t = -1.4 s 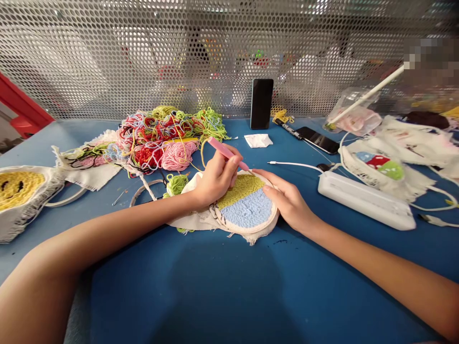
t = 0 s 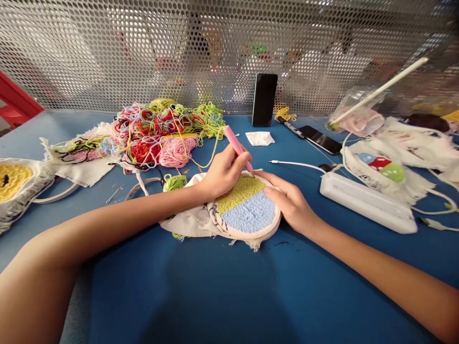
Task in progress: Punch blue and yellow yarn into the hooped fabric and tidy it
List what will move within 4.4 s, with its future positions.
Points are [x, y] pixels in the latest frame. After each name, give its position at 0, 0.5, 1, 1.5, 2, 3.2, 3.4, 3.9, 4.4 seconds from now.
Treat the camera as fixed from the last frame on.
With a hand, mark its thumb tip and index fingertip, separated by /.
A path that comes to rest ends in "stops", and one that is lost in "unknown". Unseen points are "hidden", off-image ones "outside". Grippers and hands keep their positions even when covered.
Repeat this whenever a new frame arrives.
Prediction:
pink punch needle: [238, 148] [231, 144] [243, 147] [252, 158] [236, 147] [251, 150] [262, 162] [244, 149] [240, 148]
yellow yarn strand: [214, 151] [206, 149] [216, 150] [220, 153] [206, 146] [218, 147] [229, 153] [217, 153] [213, 151]
left hand: [250, 154]/[248, 161] [244, 147]/[242, 154] [257, 158]/[253, 164] [263, 171]/[259, 178] [249, 151]/[248, 158] [266, 171]/[261, 180] [266, 179]/[263, 185] [258, 157]/[255, 167] [256, 156]/[255, 165]

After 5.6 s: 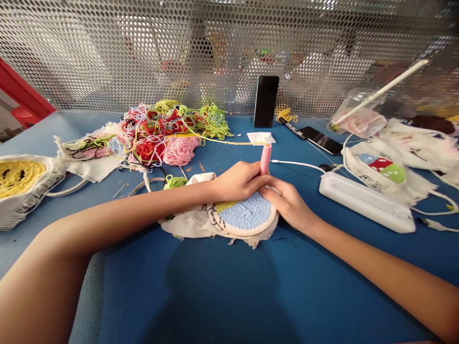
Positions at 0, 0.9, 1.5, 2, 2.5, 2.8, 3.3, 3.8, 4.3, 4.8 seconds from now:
pink punch needle: [265, 162] [266, 145] [267, 147] [253, 148] [239, 143] [235, 141] [238, 142] [259, 156] [256, 146] [247, 147]
hooped white fabric with blue and yellow embroidery: [243, 205] [245, 191] [245, 192] [243, 196] [245, 194] [245, 194] [245, 194] [245, 197] [244, 192] [244, 189]
yellow yarn strand: [231, 142] [224, 118] [226, 125] [222, 143] [212, 143] [207, 142] [208, 140] [232, 120] [232, 129] [227, 114]
left hand: [271, 178]/[261, 185] [285, 145]/[271, 151] [284, 153]/[270, 159] [267, 156]/[261, 168] [252, 145]/[251, 156] [246, 143]/[247, 152] [251, 145]/[250, 155] [268, 168]/[264, 174] [266, 154]/[269, 134] [222, 101]/[213, 114]
right hand: [261, 187]/[249, 175] [268, 180]/[259, 162] [268, 182]/[261, 163] [267, 180]/[258, 165] [266, 180]/[258, 166] [266, 180]/[258, 165] [266, 180]/[258, 166] [267, 180]/[258, 168] [278, 170]/[270, 164] [272, 173]/[270, 161]

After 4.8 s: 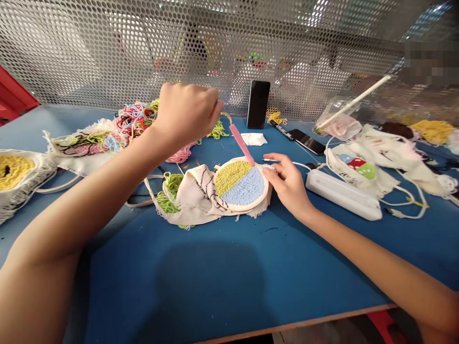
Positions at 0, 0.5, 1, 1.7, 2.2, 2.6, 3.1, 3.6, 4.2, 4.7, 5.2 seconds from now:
pink punch needle: [242, 145] [251, 141] [250, 108] [195, 188] [201, 193] [194, 195] [183, 199] stops
hooped white fabric with blue and yellow embroidery: [240, 184] [258, 173] [278, 127] [229, 182] [234, 183] [235, 190] [234, 181] [232, 183] [230, 184] [223, 182] [223, 182]
yellow yarn strand: [225, 115] hidden hidden hidden hidden hidden hidden hidden [164, 188] stops
left hand: [222, 102]/[212, 114] [231, 132]/[243, 131] [218, 132]/[222, 126] [187, 184]/[182, 178] [192, 198]/[177, 196] [217, 190]/[218, 188] [212, 167]/[214, 159] [219, 163]/[213, 161] [231, 142]/[231, 141] [213, 130]/[204, 136] [226, 142]/[237, 138]
right hand: [265, 169]/[263, 159] [287, 153]/[297, 135] [302, 93]/[304, 58] [222, 219]/[206, 217] [257, 217]/[237, 206] [244, 192]/[239, 193] [247, 199]/[240, 158] [252, 183]/[244, 172] [242, 182]/[233, 161] [246, 191]/[241, 166] [257, 165]/[261, 169]

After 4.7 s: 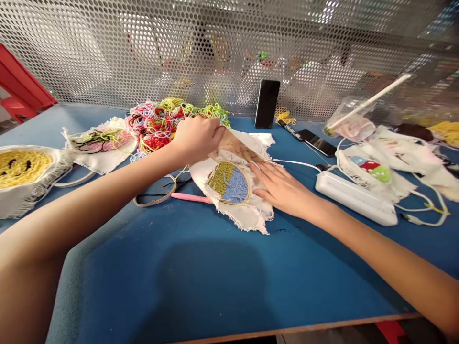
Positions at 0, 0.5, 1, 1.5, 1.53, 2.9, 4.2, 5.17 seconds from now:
hooped white fabric with blue and yellow embroidery: [231, 181] [231, 181] [230, 180] [232, 175] [232, 174] [230, 169] [227, 175] [228, 174]
left hand: [222, 129]/[212, 134] [235, 141]/[246, 137] [245, 133]/[247, 130] [216, 105]/[215, 102] [214, 103]/[213, 101] [203, 99]/[201, 97] [210, 206]/[214, 207] [221, 188]/[214, 190]
right hand: [254, 191]/[250, 165] [265, 165]/[270, 169] [274, 156]/[274, 160] [283, 165]/[289, 172] [284, 166]/[289, 173] [282, 122]/[282, 116] [231, 198]/[229, 198] [233, 197]/[232, 200]

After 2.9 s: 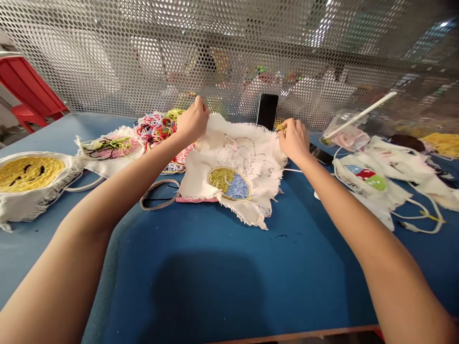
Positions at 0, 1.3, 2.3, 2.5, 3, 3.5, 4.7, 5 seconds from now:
pink punch needle: [196, 200] hidden hidden hidden hidden [189, 202] [216, 204] [218, 202]
left hand: [208, 111]/[206, 109] [214, 211]/[218, 212] [225, 194]/[217, 195] [225, 193]/[217, 194] [226, 203]/[227, 206] [189, 202]/[187, 197] [208, 212]/[202, 211] [208, 213]/[203, 214]
right hand: [281, 132]/[281, 126] [234, 203]/[232, 204] [236, 203]/[235, 206] [235, 201]/[234, 205] [234, 203]/[243, 209] [235, 199]/[236, 205] [246, 190]/[241, 190] [245, 187]/[241, 186]

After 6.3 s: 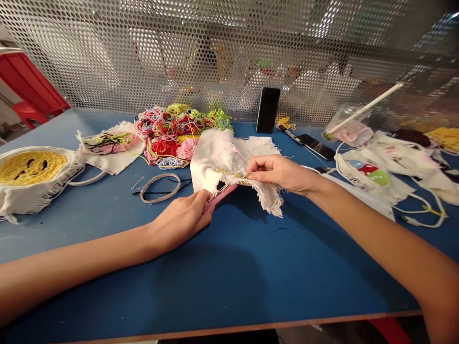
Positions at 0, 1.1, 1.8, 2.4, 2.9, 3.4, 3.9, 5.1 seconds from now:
pink punch needle: [222, 195] [225, 195] [229, 195] [234, 199] stops
yellow yarn strand: hidden hidden hidden [201, 176] [201, 187] [237, 252] [205, 253] [205, 253]
left hand: [213, 208]/[207, 210] [216, 207]/[211, 210] [226, 206]/[214, 213] [186, 138]/[192, 135] [192, 131]/[185, 143] [199, 225]/[211, 215] [256, 188]/[250, 182] [246, 185]/[240, 187]
right hand: [248, 177]/[251, 179] [256, 172]/[259, 178] [256, 170]/[261, 178] [266, 170]/[270, 179] [269, 168]/[271, 180] [267, 170]/[264, 174] [264, 181]/[266, 185] [251, 191]/[257, 198]

